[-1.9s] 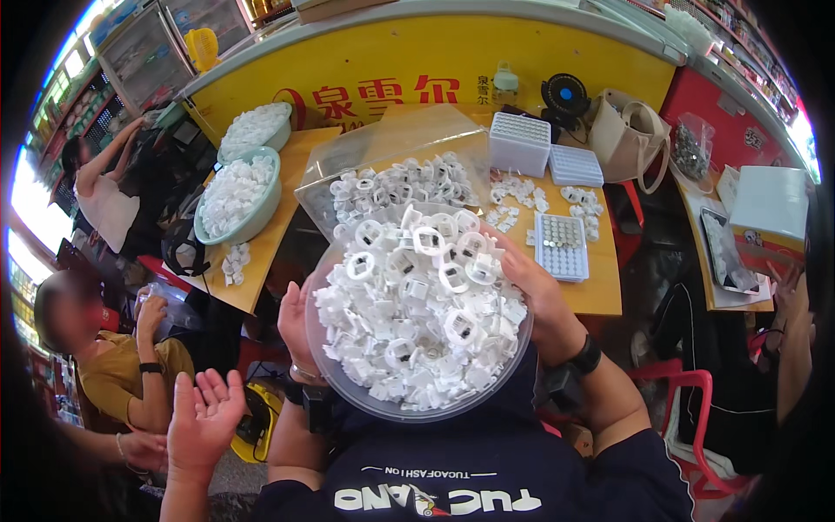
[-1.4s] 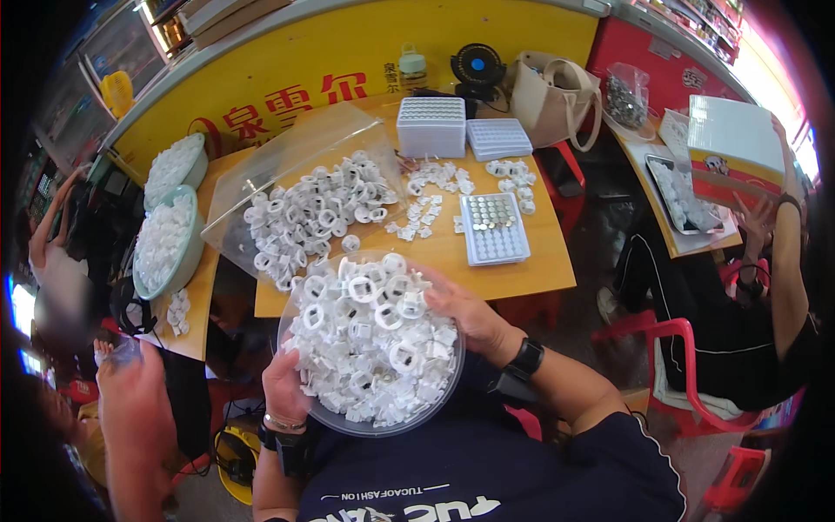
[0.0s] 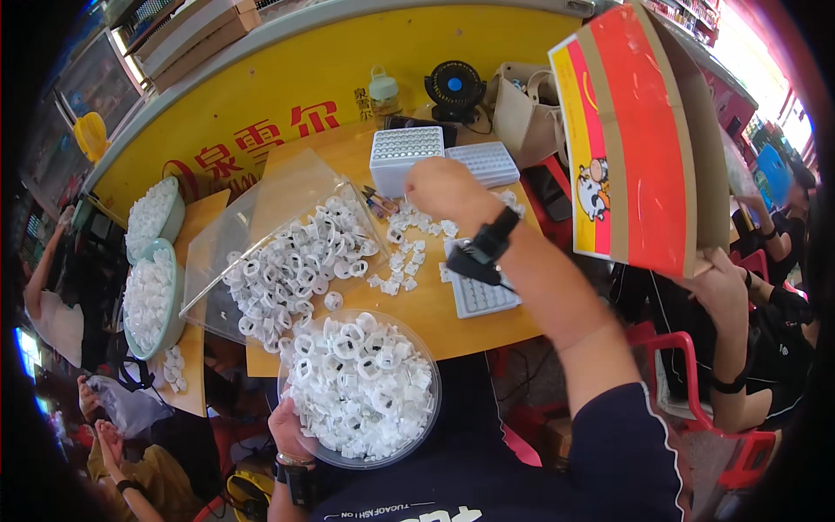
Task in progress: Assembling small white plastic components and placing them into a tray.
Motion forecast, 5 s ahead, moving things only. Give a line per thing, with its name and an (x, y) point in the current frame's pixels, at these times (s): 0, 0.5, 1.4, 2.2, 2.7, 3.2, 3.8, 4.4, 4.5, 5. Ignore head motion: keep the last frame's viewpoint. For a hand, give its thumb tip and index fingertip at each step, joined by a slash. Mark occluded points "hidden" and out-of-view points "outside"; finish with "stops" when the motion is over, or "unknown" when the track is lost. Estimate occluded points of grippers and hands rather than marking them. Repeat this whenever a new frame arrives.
red and yellow open cardboard box: (635, 141) (635, 141) (187, 107) (200, 145) (259, 142) (274, 137) stops
left hand: (290, 399)/(301, 375) (291, 399)/(308, 370) (296, 395)/(314, 365) (299, 398)/(315, 364) (296, 398)/(317, 363) (293, 400)/(312, 364) (286, 399)/(298, 371) (287, 398)/(302, 375) (288, 398)/(303, 376) (282, 405)/(296, 375)
right hand: (413, 194)/(413, 191) (487, 175)/(488, 137) (238, 111)/(230, 101) (223, 169)/(220, 153) (274, 159)/(270, 147) (280, 121)/(282, 115) (398, 202)/(403, 200) (382, 212)/(391, 211) (385, 210)/(392, 209) (402, 187)/(412, 189)

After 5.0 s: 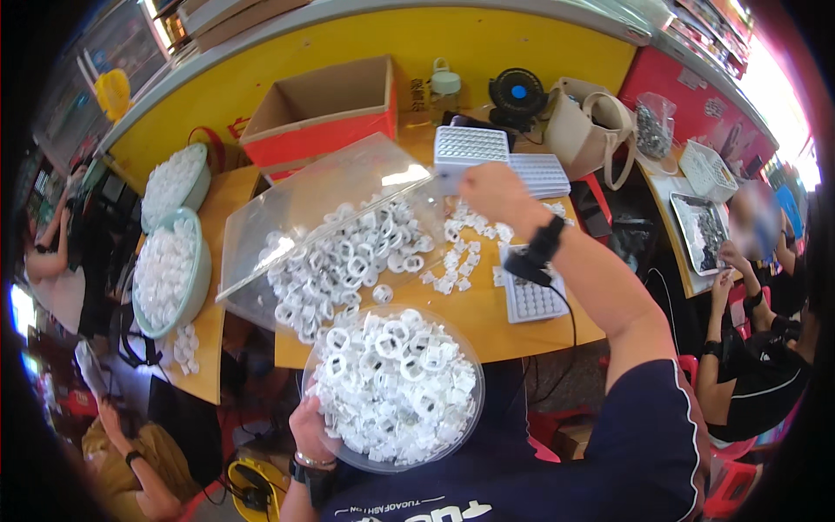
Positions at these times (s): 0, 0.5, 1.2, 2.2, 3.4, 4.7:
clear round bowl of white plastic parts: (394, 389) (396, 389) (391, 416) (385, 388) (387, 380) (487, 386)
small blue-handled screwdriver: (450, 175) (263, 267) (222, 363) (202, 372) stops
left hand: (312, 399)/(328, 367) (330, 391)/(344, 359) (344, 385)/(356, 357) (312, 395)/(326, 367) (310, 390)/(326, 362) (415, 377)/(433, 341)
right hand: (462, 185)/(469, 188) (306, 277)/(318, 272) (230, 356)/(237, 349) (214, 382)/(207, 359) (561, 286)/(566, 277) (574, 372)/(558, 355)

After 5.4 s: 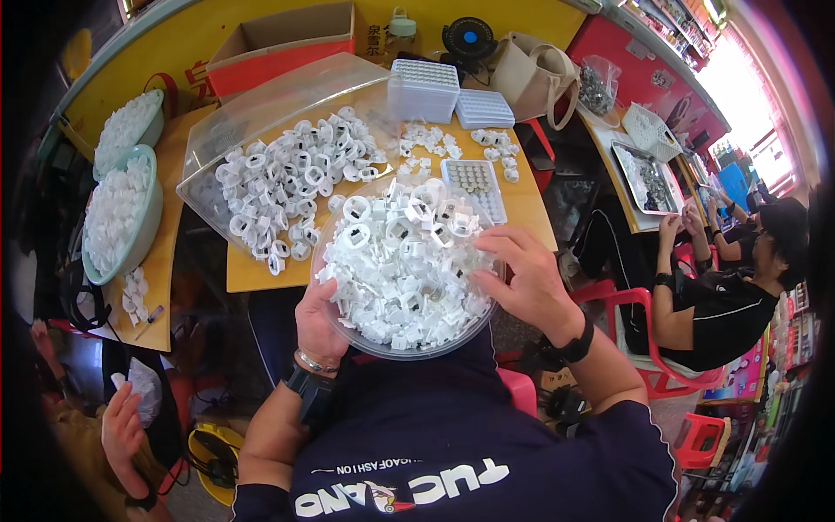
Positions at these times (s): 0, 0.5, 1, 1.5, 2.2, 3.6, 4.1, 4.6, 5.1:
clear round bowl of white plastic parts: (407, 268) (405, 281) (400, 297) (401, 283) (376, 269) (533, 266) (514, 163) (518, 104) (568, 225)
left hand: (334, 283)/(339, 241) (330, 297)/(339, 255) (322, 280)/(342, 248) (306, 272)/(330, 238) (306, 316)/(319, 263) (474, 278)/(481, 239) (433, 235)/(453, 218) (321, 258)/(354, 241) (401, 256)/(415, 243)
right hand: (483, 274)/(483, 242) (463, 217)/(461, 187) (452, 215)/(430, 222) (479, 222)/(447, 222) (467, 242)/(447, 233) (603, 258)/(586, 249) (592, 164)/(573, 157) (589, 117)/(571, 107) (624, 237)/(611, 229)

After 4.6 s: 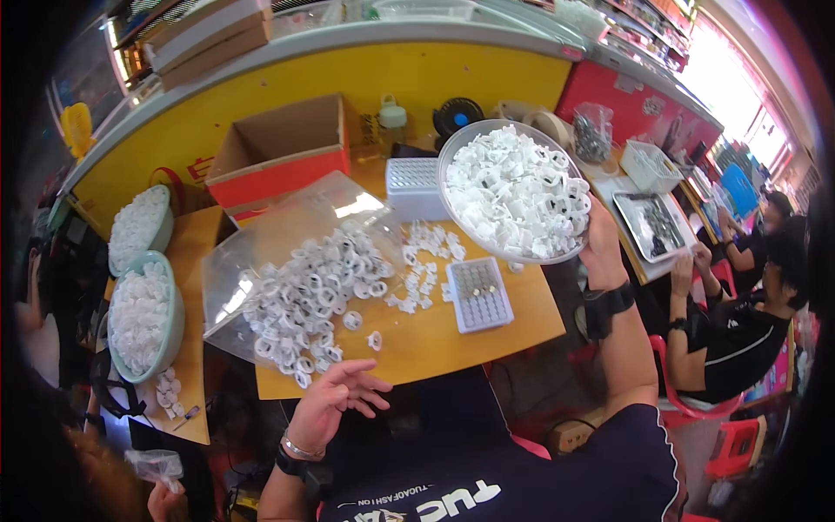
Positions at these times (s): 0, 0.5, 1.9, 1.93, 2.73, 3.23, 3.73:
clear round bowl of white plastic parts: (514, 192) (575, 297) (578, 360) (575, 359) (509, 343) (491, 366) (485, 371)
left hand: (344, 389)/(371, 364) (414, 374)/(426, 355) (465, 396)/(470, 392) (463, 397)/(470, 393) (479, 397)/(481, 399) (467, 407)/(478, 401) (455, 415)/(467, 410)
right hand: (585, 194)/(567, 186) (631, 298)/(618, 292) (623, 344)/(613, 340) (620, 342)/(611, 338) (542, 325)/(534, 325) (523, 354)/(516, 354) (514, 363)/(510, 364)

